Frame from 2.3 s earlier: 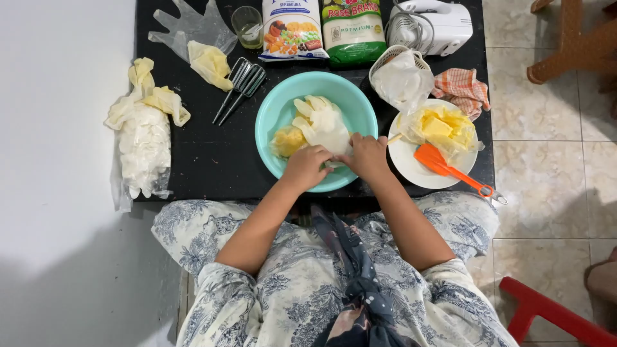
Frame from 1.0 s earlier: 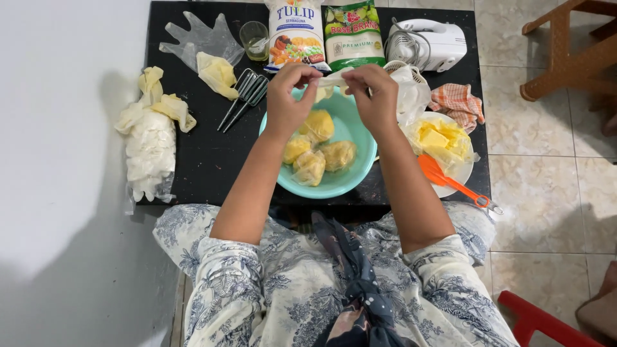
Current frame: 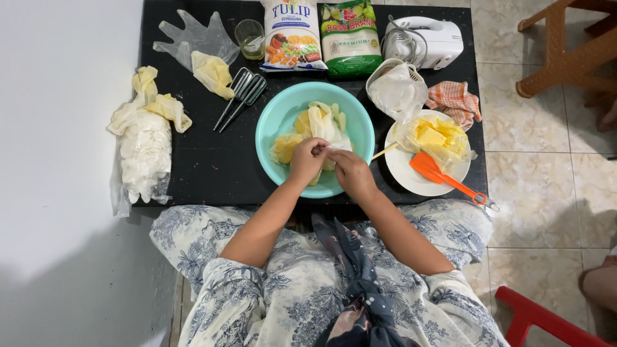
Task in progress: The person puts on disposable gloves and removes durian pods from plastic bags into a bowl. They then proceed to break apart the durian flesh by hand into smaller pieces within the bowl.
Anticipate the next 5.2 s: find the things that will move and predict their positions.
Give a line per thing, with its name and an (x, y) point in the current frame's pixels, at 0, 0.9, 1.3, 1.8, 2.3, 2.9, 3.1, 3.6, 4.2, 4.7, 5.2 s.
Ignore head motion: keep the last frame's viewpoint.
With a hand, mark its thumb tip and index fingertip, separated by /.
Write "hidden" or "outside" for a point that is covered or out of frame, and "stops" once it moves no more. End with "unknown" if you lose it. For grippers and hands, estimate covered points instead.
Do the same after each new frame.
left hand: (329, 149)/(329, 147) (334, 152)/(333, 152) (338, 143)/(337, 137) (330, 147)/(328, 149) (334, 152)/(333, 155) (333, 153)/(332, 156) (338, 158)/(335, 161) (340, 152)/(340, 145) (342, 153)/(338, 144) (332, 162)/(325, 168) (310, 144)/(316, 146)
right hand: (336, 161)/(329, 157) (326, 152)/(327, 145) (315, 130)/(317, 126) (329, 122)/(326, 118) (330, 117)/(334, 110) (319, 123)/(325, 114) (325, 118)/(336, 107) (367, 107)/(327, 104) (356, 112)/(324, 108) (319, 118)/(319, 114) (312, 116)/(323, 104)

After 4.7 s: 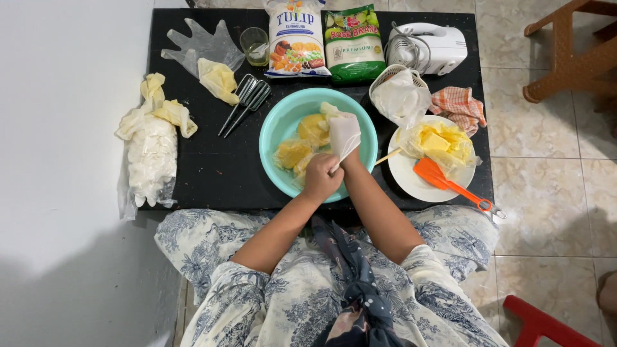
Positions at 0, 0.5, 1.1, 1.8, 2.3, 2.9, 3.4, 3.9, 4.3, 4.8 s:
left hand: (337, 167)/(330, 173) (315, 149)/(321, 151) (320, 154)/(318, 143) (341, 163)/(343, 161) (344, 169)/(347, 163) (313, 126)/(311, 128) (285, 121)/(285, 117) (282, 126)/(279, 123) (302, 131)/(302, 129) (291, 119)/(291, 120)
right hand: (325, 123)/(325, 119) (318, 121)/(328, 109) (315, 130)/(325, 123) (308, 127)/(322, 118) (382, 118)/(343, 100) (396, 114)/(331, 103) (383, 109)/(300, 116) (386, 112)/(306, 120) (397, 109)/(329, 131) (378, 107)/(289, 126)

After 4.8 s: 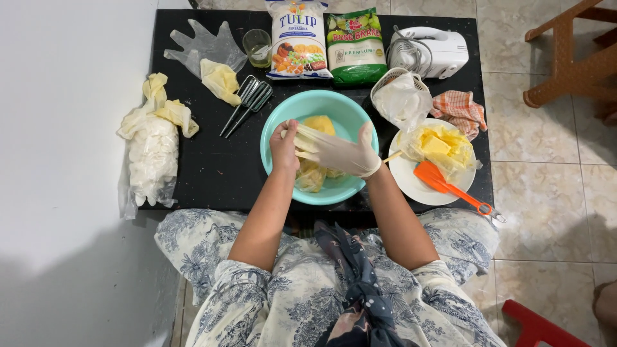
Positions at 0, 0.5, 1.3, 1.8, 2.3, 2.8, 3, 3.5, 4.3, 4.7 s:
left hand: (292, 120)/(292, 122) (292, 121)/(293, 123) (317, 137)/(314, 142) (312, 135)/(315, 137) (300, 130)/(302, 135) (312, 134)/(317, 142) (299, 132)/(300, 141) (300, 135)/(297, 141) (308, 124)/(307, 122) (356, 179)/(351, 156)
right hand: (380, 109)/(291, 127) (365, 107)/(299, 123) (388, 119)/(312, 121) (395, 122)/(322, 115) (387, 117)/(318, 112) (392, 121)/(334, 104) (400, 123)/(335, 105) (391, 124)/(332, 103) (373, 127)/(296, 121) (375, 120)/(333, 99)

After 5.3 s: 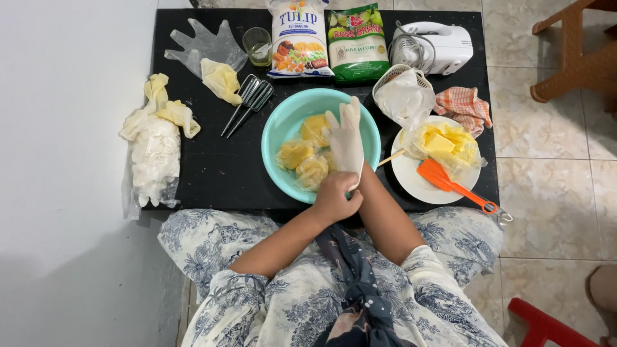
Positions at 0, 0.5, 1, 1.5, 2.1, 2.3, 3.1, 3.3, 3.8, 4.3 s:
left hand: (360, 192)/(350, 192) (356, 172)/(360, 171) (319, 162)/(327, 161) (333, 167)/(331, 179) (360, 179)/(355, 185) (358, 186)/(356, 193) (339, 161)/(342, 154) (343, 164)/(345, 155) (341, 174)/(343, 164) (353, 178)/(349, 179)
right hand: (352, 111)/(356, 100) (306, 119)/(340, 102) (383, 115)/(349, 81) (396, 106)/(359, 71) (292, 127)/(316, 91) (354, 101)/(320, 94) (378, 106)/(329, 77) (370, 112)/(316, 86) (361, 97)/(331, 80) (350, 101)/(347, 91)

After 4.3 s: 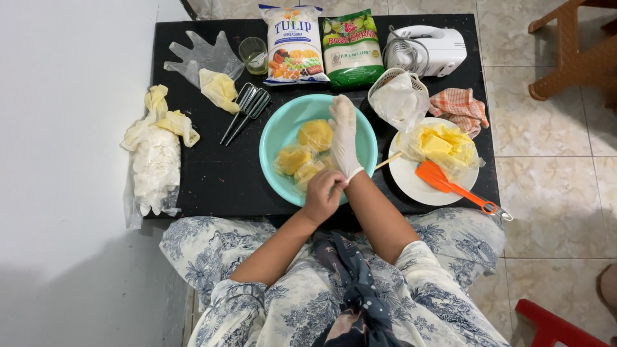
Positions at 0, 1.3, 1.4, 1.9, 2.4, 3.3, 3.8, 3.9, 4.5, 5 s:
large wrapped yellow durian piece: (315, 135) (315, 135) (315, 135) (315, 135) (315, 135) (311, 135) (433, 160) (424, 168) (413, 161) (418, 165)
left hand: (349, 180)/(346, 182) (339, 167)/(338, 165) (304, 149)/(304, 146) (269, 155)/(270, 135) stops
right hand: (344, 104)/(341, 95) (312, 124)/(314, 119) (329, 127)/(331, 124) (332, 190)/(333, 158) (341, 187)/(334, 156) (302, 146)/(321, 123) (418, 164)/(435, 150) (415, 173)/(430, 157) (399, 143)/(409, 139) (325, 174)/(329, 143)

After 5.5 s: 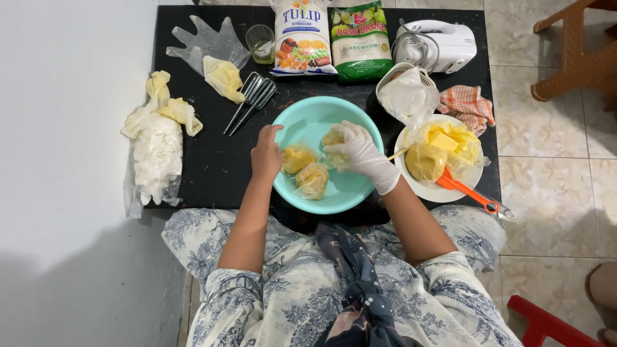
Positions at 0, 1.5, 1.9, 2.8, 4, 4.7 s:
small yellow durian piece: (338, 147) (336, 150) (330, 141) (352, 162) stops
clear plastic wrapper: (339, 147) (334, 152) (328, 146) (346, 121) (312, 134) (327, 114)
left hand: (276, 144)/(282, 127) (276, 144)/(282, 126) (276, 144)/(282, 126) (330, 143)/(324, 125) (283, 150)/(276, 150) (280, 118)/(268, 97)
right hand: (336, 171)/(326, 150) (346, 140)/(346, 134) (329, 151)/(334, 152) (349, 93)/(343, 94) (337, 126)/(337, 126) (386, 120)/(400, 102)

